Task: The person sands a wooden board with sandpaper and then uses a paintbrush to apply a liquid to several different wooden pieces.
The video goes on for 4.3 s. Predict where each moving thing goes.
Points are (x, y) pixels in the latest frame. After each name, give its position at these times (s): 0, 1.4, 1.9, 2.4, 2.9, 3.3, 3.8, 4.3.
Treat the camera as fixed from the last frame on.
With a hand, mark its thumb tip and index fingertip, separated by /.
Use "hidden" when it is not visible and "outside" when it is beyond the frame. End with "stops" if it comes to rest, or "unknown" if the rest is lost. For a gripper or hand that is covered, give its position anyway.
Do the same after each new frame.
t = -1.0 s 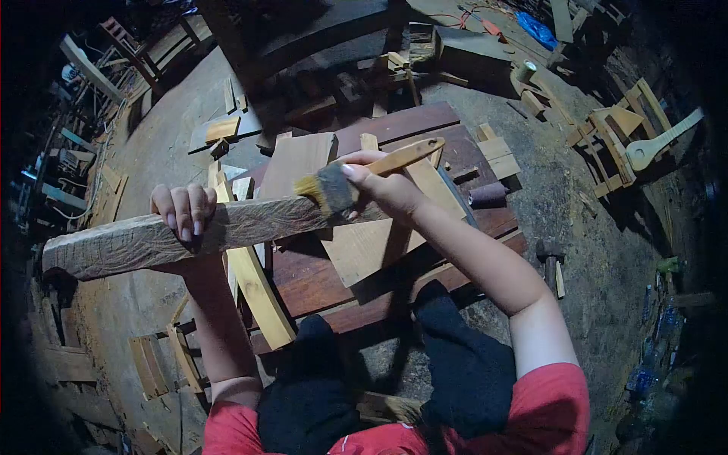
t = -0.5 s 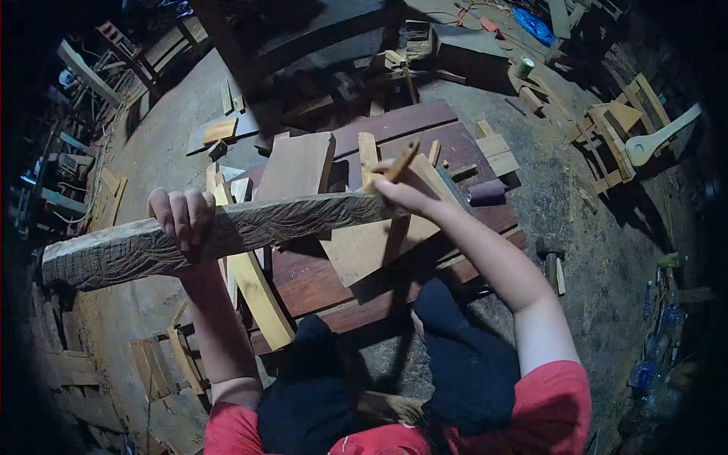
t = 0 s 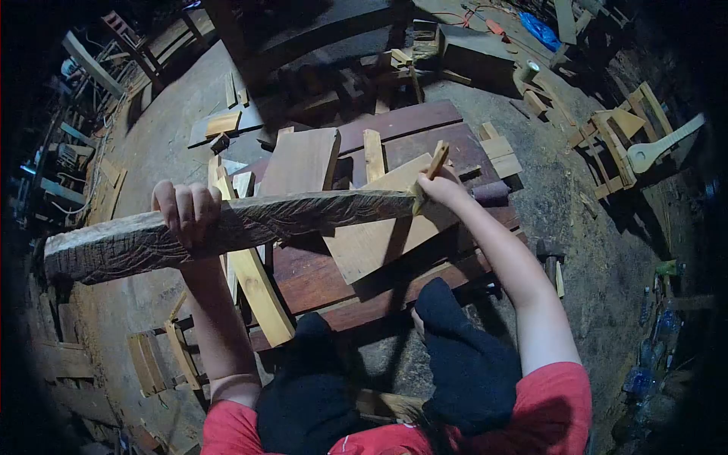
long tapered wooden piece: (237, 224) (229, 218) (236, 217) (226, 214) (230, 211) (238, 207) (235, 208) (230, 209)
wooden-handled paintbrush: (430, 176) (435, 177) (354, 163) (396, 174) (433, 186) (377, 175) (393, 177) (438, 181)
left hand: (150, 231)/(170, 224) (155, 207)/(167, 212) (156, 206)/(167, 213) (157, 197)/(167, 211) (151, 205)/(166, 204) (145, 221)/(166, 198) (142, 219)/(166, 197) (136, 225)/(164, 200)
right hand: (413, 177)/(415, 179) (425, 176)/(430, 183) (334, 161)/(324, 162) (386, 177)/(388, 171) (415, 184)/(417, 180) (364, 168)/(354, 167) (372, 176)/(371, 171) (427, 190)/(435, 191)

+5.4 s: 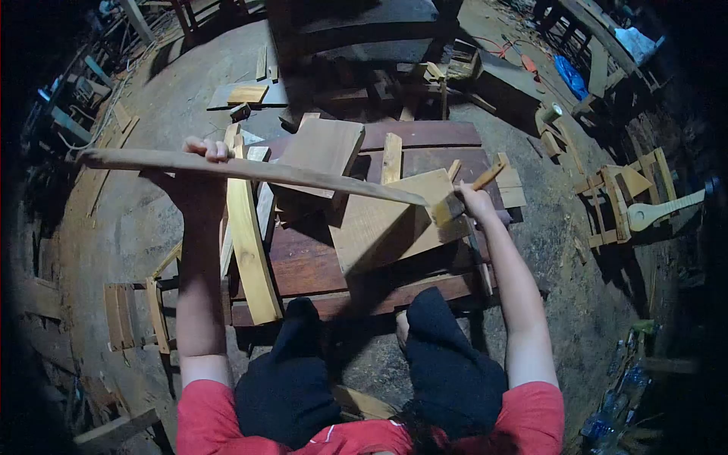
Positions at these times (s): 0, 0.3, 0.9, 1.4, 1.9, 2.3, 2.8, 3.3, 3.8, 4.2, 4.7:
long tapered wooden piece: (262, 172) (262, 208) (260, 258) (202, 229) (189, 180) (155, 211) (151, 230) (168, 241) (159, 251) (173, 249) (165, 254)
wooden-handled paintbrush: (466, 193) (467, 208) (448, 202) (500, 202) (400, 81) (392, 163) (200, 149) (407, 176) (314, 197) (328, 165) (420, 184)
left hand: (149, 169)/(199, 147) (183, 222)/(202, 210) (187, 283)/(227, 267) (61, 200)/(107, 153) (74, 103)/(94, 116) (67, 193)/(86, 195) (65, 223)/(86, 222) (73, 242)/(91, 243) (66, 254)/(87, 255) (71, 260)/(90, 260) (68, 263)/(88, 260)
right hand: (457, 187)/(458, 194) (460, 192)/(456, 206) (442, 198)/(457, 209) (498, 190)/(497, 175) (406, 59)/(362, 25) (373, 168)/(366, 148) (166, 158)/(161, 131) (399, 178)/(393, 165) (299, 202)/(283, 171) (299, 180)/(290, 147) (405, 181)/(403, 169)

